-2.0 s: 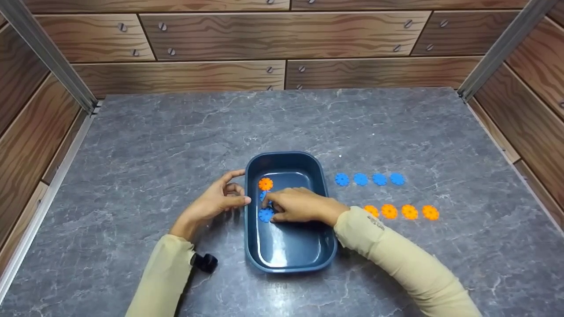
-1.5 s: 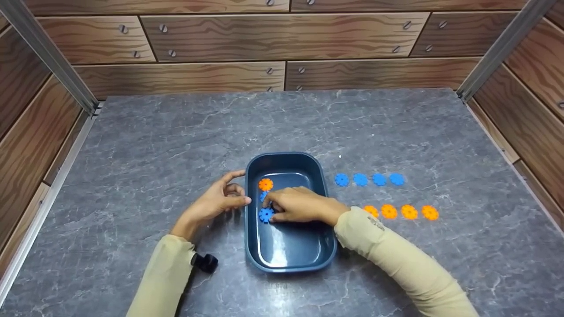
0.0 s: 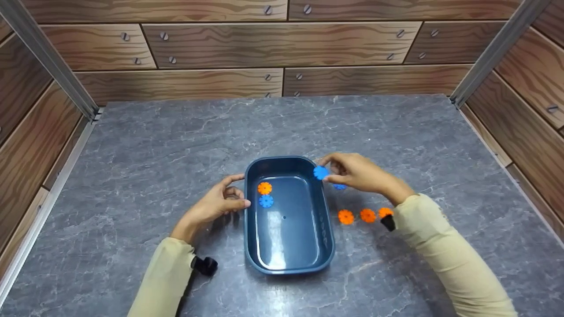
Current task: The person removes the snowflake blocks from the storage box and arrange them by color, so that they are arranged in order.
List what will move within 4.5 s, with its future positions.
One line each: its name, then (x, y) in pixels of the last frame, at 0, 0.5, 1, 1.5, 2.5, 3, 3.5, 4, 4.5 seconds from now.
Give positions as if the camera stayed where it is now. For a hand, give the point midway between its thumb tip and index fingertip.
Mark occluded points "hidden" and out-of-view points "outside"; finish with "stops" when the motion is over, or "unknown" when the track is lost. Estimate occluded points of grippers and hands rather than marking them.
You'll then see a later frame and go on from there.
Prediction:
blue snowflake block: (321, 173) (361, 165) (391, 164) (405, 169) (415, 183) (414, 183) (412, 182) hidden hidden
right hand: (329, 178) (367, 170) (397, 169) (411, 175) (419, 187) (418, 187) (415, 185) (403, 177) (392, 171)

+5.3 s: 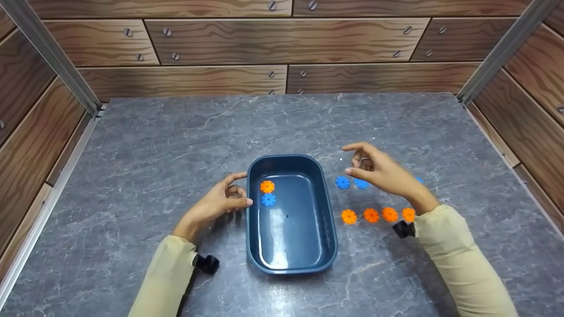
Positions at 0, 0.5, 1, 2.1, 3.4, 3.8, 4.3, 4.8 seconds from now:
blue snowflake block: (269, 200) (269, 200) (269, 200) (269, 200) (273, 202) (274, 200) (280, 189) (301, 180)
right hand: (350, 166) (316, 172) (290, 185) (276, 204) (279, 205) (280, 202) (287, 193) (307, 184)

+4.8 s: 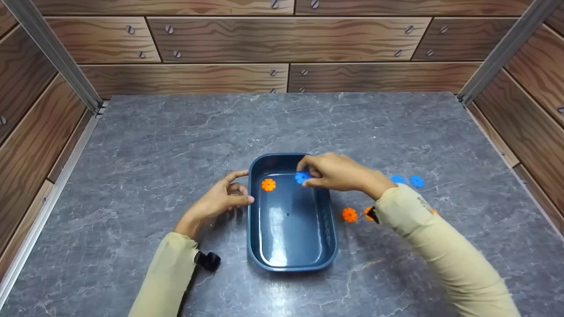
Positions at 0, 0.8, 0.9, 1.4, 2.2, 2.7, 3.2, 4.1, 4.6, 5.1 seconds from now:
blue snowflake block: (302, 178) (354, 165) (360, 164) (393, 160) (430, 164) (435, 172) (437, 180) stops
right hand: (308, 182) (357, 171) (363, 171) (394, 166) (430, 169) (435, 177) (437, 184) (435, 185) (429, 170) (398, 162)

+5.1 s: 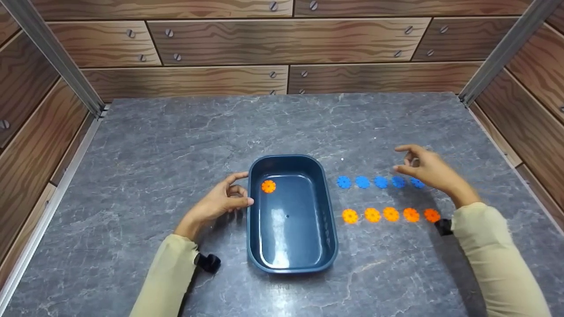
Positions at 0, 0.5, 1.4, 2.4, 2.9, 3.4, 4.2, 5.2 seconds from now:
orange snowflake block: (269, 187) (269, 187) (269, 187) (269, 187) (269, 187) (271, 190) (275, 185) (327, 167)
right hand: (399, 163) (364, 154) (297, 174) (280, 186) (278, 191) (278, 193) (282, 189) (332, 172)

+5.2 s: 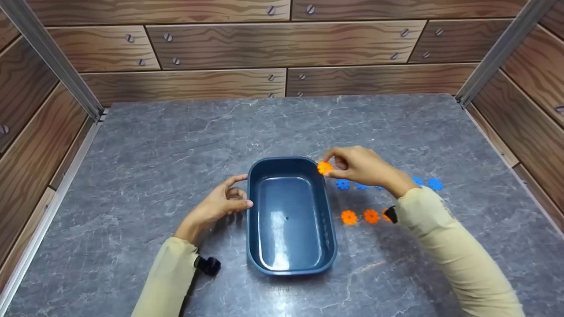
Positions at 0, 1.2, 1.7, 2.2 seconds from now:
orange snowflake block: (325, 168) (425, 180) (440, 195) (451, 209)
right hand: (330, 174) (427, 186) (444, 198) (452, 210)

